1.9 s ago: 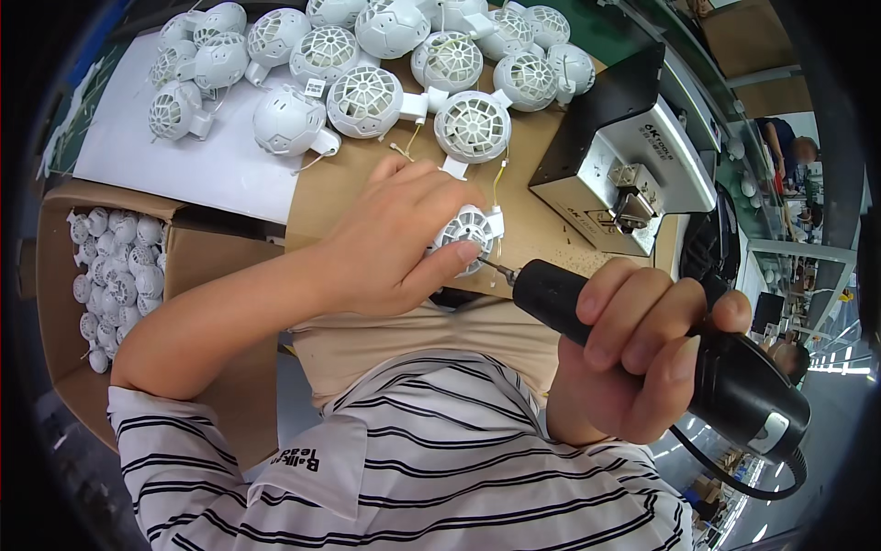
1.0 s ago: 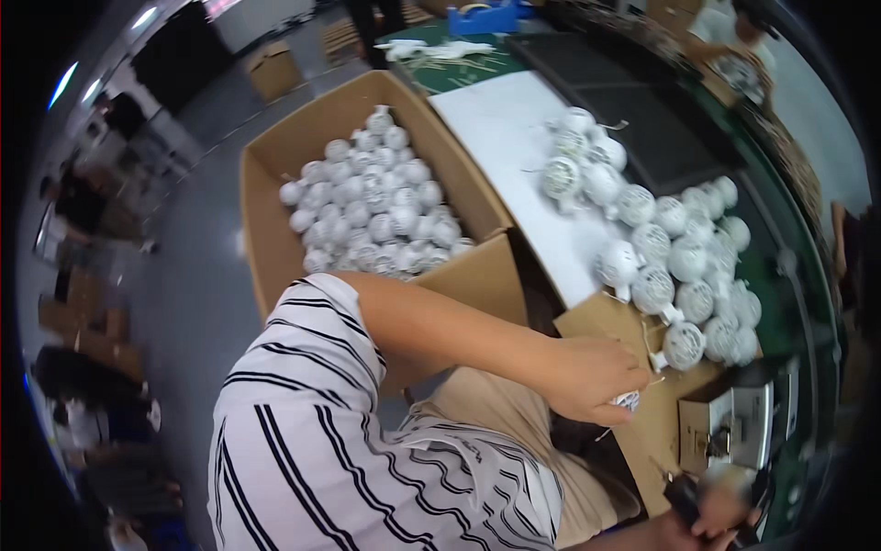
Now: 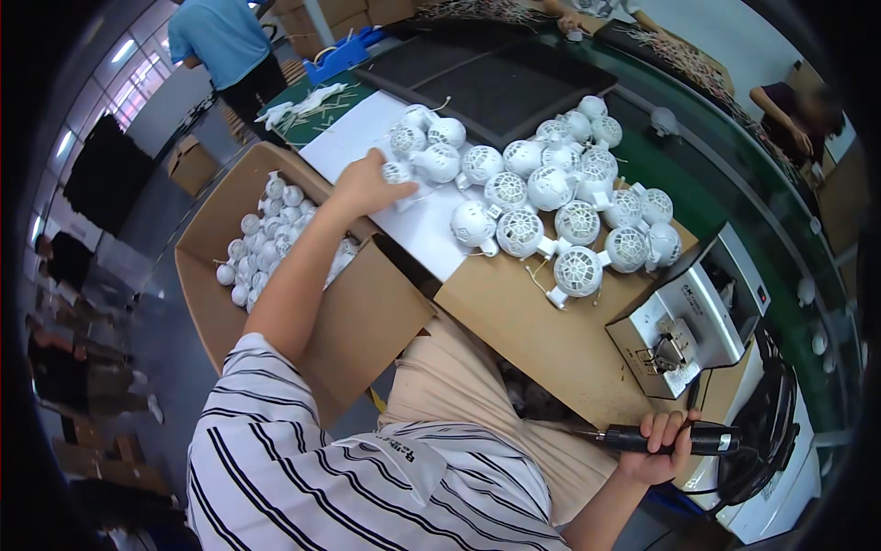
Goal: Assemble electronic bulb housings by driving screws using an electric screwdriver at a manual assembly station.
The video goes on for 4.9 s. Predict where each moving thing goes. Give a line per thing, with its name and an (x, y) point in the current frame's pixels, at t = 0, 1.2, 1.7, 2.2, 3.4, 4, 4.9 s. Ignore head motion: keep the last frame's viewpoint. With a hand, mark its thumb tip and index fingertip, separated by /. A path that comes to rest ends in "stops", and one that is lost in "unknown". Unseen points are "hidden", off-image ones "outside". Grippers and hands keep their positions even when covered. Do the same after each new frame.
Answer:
black electric screwdriver: (668, 439) (716, 422) (642, 401) (628, 385) (621, 401) (619, 387) (682, 435)
white round bulb housing: (395, 176) (557, 348) (558, 358) (564, 359) (560, 344) (571, 344) (296, 253)
left hand: (408, 181)/(383, 163) (550, 372)/(584, 335) (551, 379)/(586, 344) (555, 381)/(588, 348) (565, 342)/(582, 336) (575, 352)/(587, 342) (312, 246)/(290, 268)
right hand: (690, 430)/(698, 410) (731, 401)/(761, 374) (652, 403)/(711, 375) (636, 388)/(659, 366) (633, 415)/(668, 375) (614, 382)/(641, 359) (710, 423)/(713, 411)

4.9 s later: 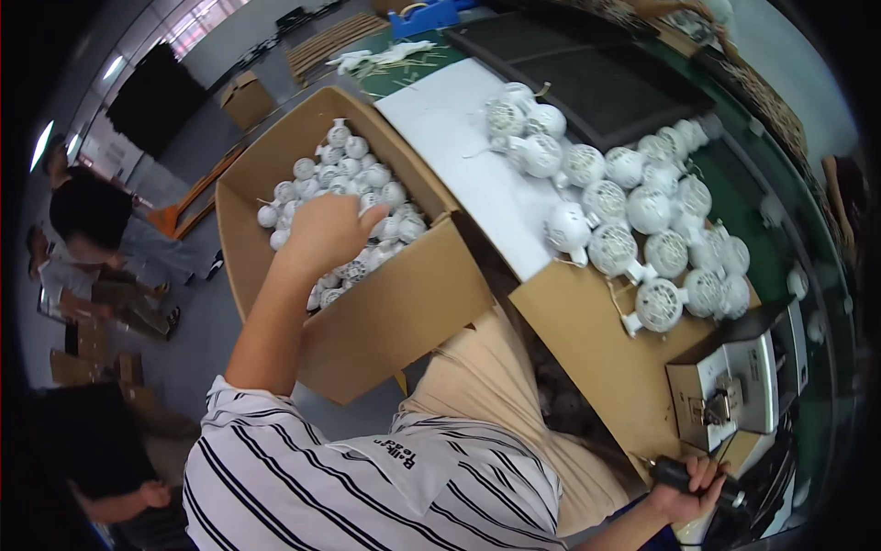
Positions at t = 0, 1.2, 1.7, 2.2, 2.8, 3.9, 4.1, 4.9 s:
black electric screwdriver: (695, 482) (752, 514) (745, 491) (713, 466) (732, 521) (701, 476) (703, 473) (686, 486)
white round bulb housing: (504, 118) (632, 387) (627, 391) (629, 390) (623, 392) (625, 393) (626, 391) (369, 198)
left hand: (378, 213)/(347, 231) (604, 404)/(648, 396) (605, 402)/(654, 376) (606, 405)/(653, 378) (604, 413)/(646, 380) (607, 412)/(652, 378) (608, 410)/(653, 378) (380, 209)/(357, 184)
right hand: (722, 477)/(728, 466) (771, 512)/(804, 482) (763, 467)/(798, 442) (726, 471)/(763, 445) (747, 506)/(778, 504) (715, 481)/(744, 459) (714, 475)/(736, 459) (712, 488)/(720, 475)

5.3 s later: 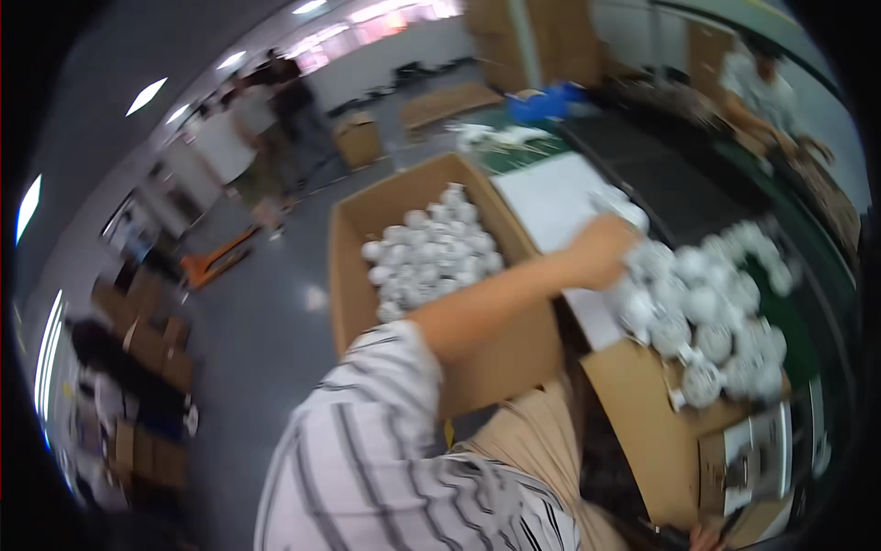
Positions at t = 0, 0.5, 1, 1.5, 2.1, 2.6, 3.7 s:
black electric screwdriver: (688, 543) (692, 546) (697, 550) (752, 523) (744, 524) (759, 509) (718, 475)
white round bulb housing: (615, 231) (601, 224) (650, 473) (662, 451) (660, 453) (661, 448) (664, 462)
left hand: (620, 266)/(629, 245) (602, 248)/(600, 216) (625, 477)/(676, 463) (643, 462)/(688, 439) (640, 463)/(686, 441) (643, 461)/(689, 438) (645, 474)/(687, 452)
right hand: (719, 547)/(719, 540) (734, 540)/(729, 538) (725, 549)/(737, 531) (775, 503)/(794, 488) (762, 515)/(787, 503) (773, 496)/(794, 481) (722, 478)/(747, 455)

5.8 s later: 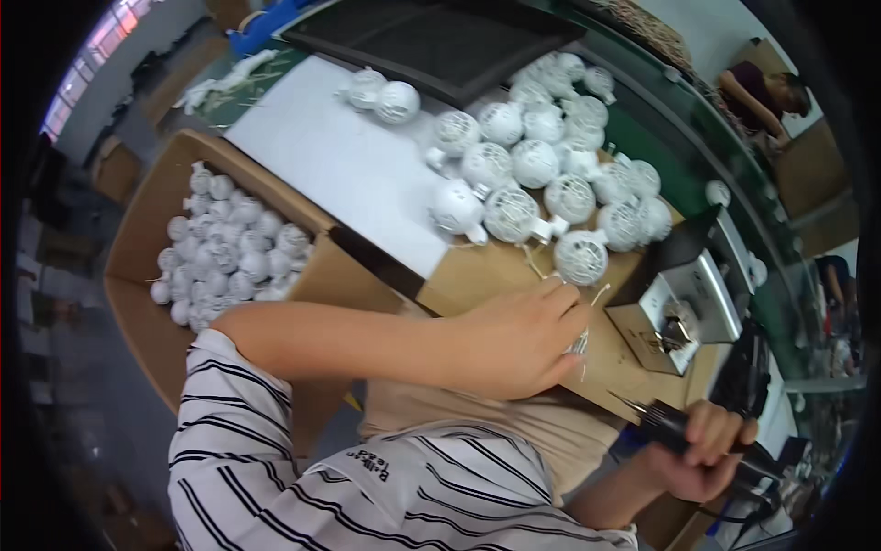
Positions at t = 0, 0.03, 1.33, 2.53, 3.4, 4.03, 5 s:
black electric screwdriver: (709, 444) (714, 443) (722, 413) (698, 422) (712, 444) (730, 427) (728, 413)
white round bulb housing: (457, 207) (457, 207) (542, 335) (578, 343) (573, 340) stops
left hand: (556, 347)/(570, 311) (545, 340)/(560, 299) (522, 365)/(574, 299) (570, 365)/(598, 321) (572, 357)/(594, 321) (572, 359)/(599, 327) (568, 360)/(598, 327)
right hand: (729, 451)/(747, 427) (742, 452)/(756, 428) (712, 390)/(733, 382) (724, 435)/(753, 398) (722, 434)/(750, 429) (740, 387)/(758, 382) (749, 367)/(777, 361)

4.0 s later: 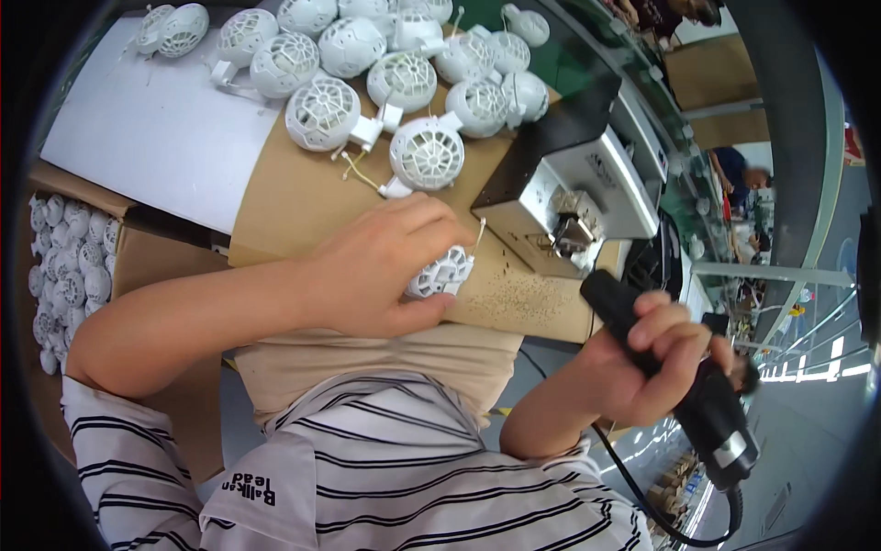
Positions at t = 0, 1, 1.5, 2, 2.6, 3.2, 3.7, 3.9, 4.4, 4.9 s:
black electric screwdriver: (672, 369) (668, 355) (666, 358) (683, 331) (678, 353) (642, 374) (607, 361) (605, 401) (607, 328) (583, 304)
white round bulb housing: (439, 273) (433, 279) (435, 274) (428, 275) (435, 276) (440, 273) (437, 273) (440, 267) (110, 277) hidden
left hand: (438, 292)/(464, 247) (433, 295)/(463, 248) (434, 297)/(465, 250) (435, 295)/(461, 246) (435, 296)/(464, 248) (434, 295)/(468, 247) (437, 295)/(464, 250) (439, 296)/(472, 250) (125, 299)/(101, 245) (202, 38)/(188, 19)
right hand: (678, 317)/(704, 312) (691, 294)/(731, 290) (705, 344)/(731, 334) (694, 307)/(718, 288) (699, 321)/(730, 304) (692, 371)/(718, 339) (642, 360)/(679, 327) (597, 402)/(634, 380) (627, 320)/(631, 303) (602, 289)/(605, 276)

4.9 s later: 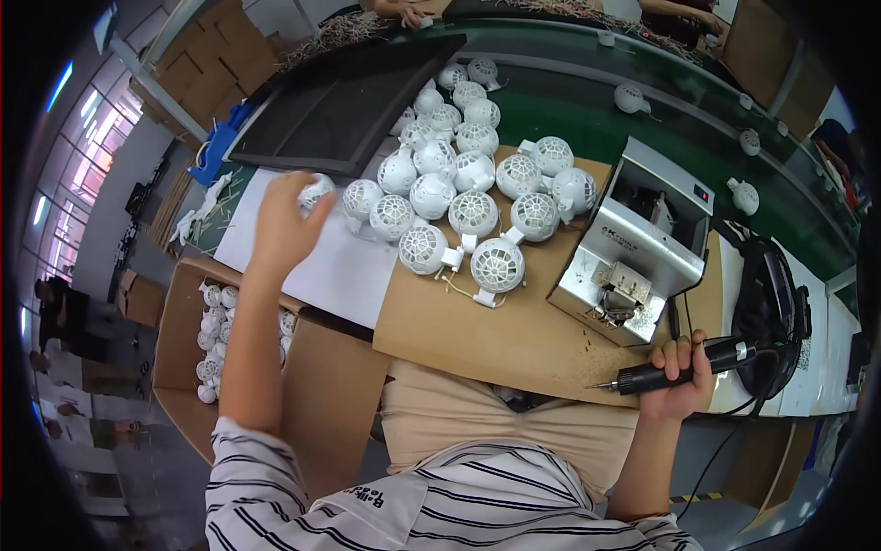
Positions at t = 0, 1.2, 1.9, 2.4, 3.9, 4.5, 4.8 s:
black shallow tray: (341, 107) (334, 97) (326, 89) (314, 103) (322, 102) (320, 105) (318, 112)
left hand: (332, 199)/(318, 185) (349, 147)/(332, 148) (336, 117)/(322, 123) (319, 156)/(312, 159) (381, 112)/(365, 114) (396, 110)/(383, 111) (395, 118)/(381, 119)

